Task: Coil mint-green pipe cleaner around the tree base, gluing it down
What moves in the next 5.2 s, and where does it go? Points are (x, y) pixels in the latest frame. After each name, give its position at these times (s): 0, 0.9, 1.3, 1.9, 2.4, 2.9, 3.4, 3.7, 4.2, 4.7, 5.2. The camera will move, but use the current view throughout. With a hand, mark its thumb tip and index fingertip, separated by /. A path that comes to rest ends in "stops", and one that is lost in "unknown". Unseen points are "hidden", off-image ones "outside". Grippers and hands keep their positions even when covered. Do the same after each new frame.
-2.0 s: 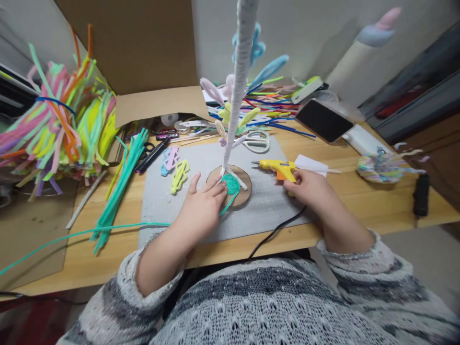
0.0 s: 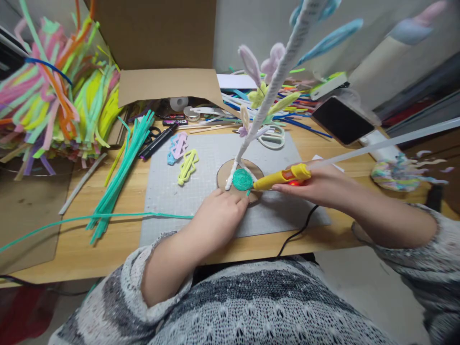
yellow hot glue gun: (285, 176) (279, 178) (271, 178) (261, 175) (263, 168) (312, 160) (298, 166) stops
long mint-green pipe cleaner: (147, 214) (147, 214) (146, 214) (147, 214) (146, 214) (146, 204) (147, 196) (149, 194) (150, 191) (153, 190) (157, 199)
left hand: (240, 209)/(244, 209) (240, 210)/(243, 209) (240, 208)/(244, 207) (239, 209)/(246, 203) (237, 210)/(243, 208) (230, 199)/(240, 198) (229, 191)/(235, 194) (232, 191)/(234, 193) (231, 189)/(233, 192) (229, 187)/(232, 191) (218, 211)/(223, 203)
right hand: (271, 187)/(275, 189) (268, 189)/(275, 189) (260, 189)/(268, 187) (250, 185)/(259, 180) (255, 177)/(259, 176) (311, 163)/(300, 160) (297, 167)/(313, 181) (269, 195)/(255, 191) (258, 196)/(245, 196) (250, 205)/(239, 192) (249, 200)/(239, 194)

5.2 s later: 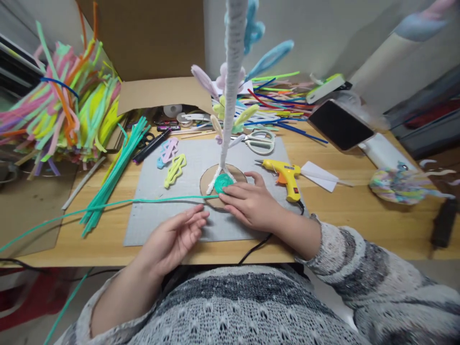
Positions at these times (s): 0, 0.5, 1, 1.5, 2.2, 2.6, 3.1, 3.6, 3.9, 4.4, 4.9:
long mint-green pipe cleaner: (135, 201) (126, 151) (169, 116) (174, 123) (180, 125) (178, 124) stops
left hand: (195, 215)/(201, 207) (211, 186)/(207, 184) (211, 186)/(208, 188) (214, 184)/(212, 185) (216, 181)/(218, 180) (217, 181)/(222, 180) (207, 190)/(213, 187) (221, 209)/(225, 194) (222, 211)/(223, 195) (237, 222)/(224, 195) (225, 210)/(224, 201)
right hand: (226, 206)/(219, 199) (225, 207)/(220, 199) (226, 207)/(219, 198) (222, 209)/(216, 193) (216, 209)/(214, 192) (218, 207)/(214, 192) (236, 202)/(225, 196) (236, 202)/(226, 196) (235, 202)/(224, 198) (235, 194)/(226, 187) (234, 198)/(226, 193)

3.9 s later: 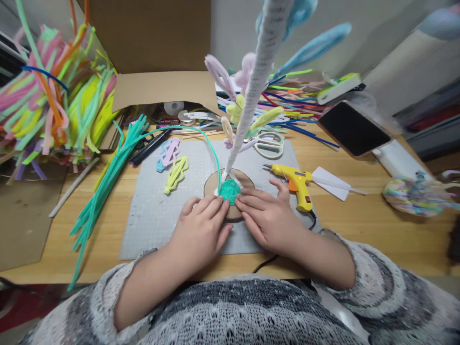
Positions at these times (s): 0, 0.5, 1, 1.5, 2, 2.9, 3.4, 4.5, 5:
yellow hot glue gun: (297, 180) (297, 180) (297, 180) (297, 180) (297, 180) (296, 181) (319, 171) (283, 172) (272, 176)
long mint-green pipe cleaner: (177, 127) (177, 127) (179, 126) (179, 127) (175, 129) (175, 129) (175, 129) (175, 120) (172, 116)
left hand: (230, 222)/(230, 204) (245, 234)/(231, 204) (234, 222)/(232, 212) (216, 202)/(219, 195) (205, 179)/(198, 176) (209, 184)/(196, 187) (210, 188)/(203, 184) (218, 185)/(216, 183) (217, 186)/(215, 183)
right hand: (244, 213)/(231, 208) (245, 204)/(234, 196) (243, 208)/(234, 202) (243, 207)/(234, 203) (246, 206)/(236, 200) (290, 192)/(308, 199) (308, 195)/(312, 186) (271, 189)/(267, 186) (260, 191)/(263, 190)

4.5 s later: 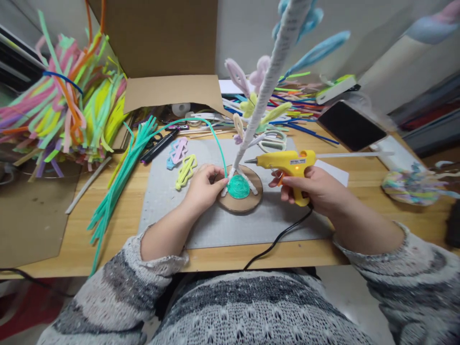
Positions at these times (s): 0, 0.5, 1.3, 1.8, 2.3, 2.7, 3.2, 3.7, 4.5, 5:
yellow hot glue gun: (289, 165) (279, 169) (265, 176) (263, 178) (264, 177) (266, 174) (265, 175) (265, 173) (266, 162) (262, 157)
long mint-green pipe cleaner: (184, 120) (182, 116) (168, 106) (169, 111) stops
right hand: (279, 180)/(274, 178) (268, 182)/(270, 183) (257, 186)/(256, 187) (254, 187)/(253, 188) (254, 186)/(252, 184) (254, 182)/(254, 182) (255, 184)/(253, 183) (255, 181)/(253, 181) (255, 172)/(259, 174) (253, 168)/(257, 171)

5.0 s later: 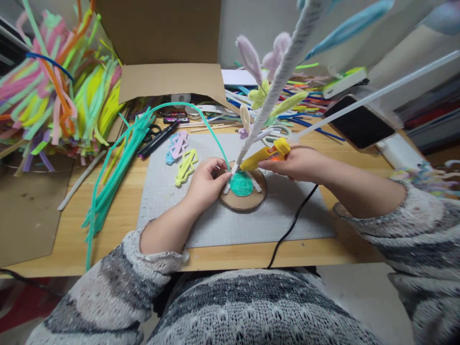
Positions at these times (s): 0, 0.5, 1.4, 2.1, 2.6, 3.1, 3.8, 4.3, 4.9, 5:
yellow hot glue gun: (267, 153) (272, 152) (273, 157) (275, 160) (280, 163) (286, 162) (282, 165) (289, 170) (290, 173) (290, 175)
right hand: (257, 165)/(261, 167) (262, 163)/(265, 166) (262, 171)/(257, 167) (266, 173)/(260, 171) (270, 175)/(265, 173) (274, 175)/(270, 173) (271, 177)/(268, 175) (276, 183)/(272, 178) (278, 185)/(273, 184) (278, 187)/(272, 184)

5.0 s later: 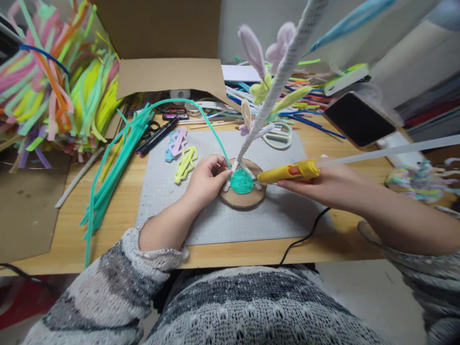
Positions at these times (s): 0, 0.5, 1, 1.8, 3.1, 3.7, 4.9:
yellow hot glue gun: (290, 172) (291, 176) (292, 183) (290, 185) (262, 181) (277, 178) (304, 166)
right hand: (278, 185)/(272, 182) (280, 187)/(274, 189) (280, 194)/(274, 193) (280, 197)/(284, 201) (253, 194)/(261, 193) (267, 189)/(275, 193) (195, 150)/(193, 127)

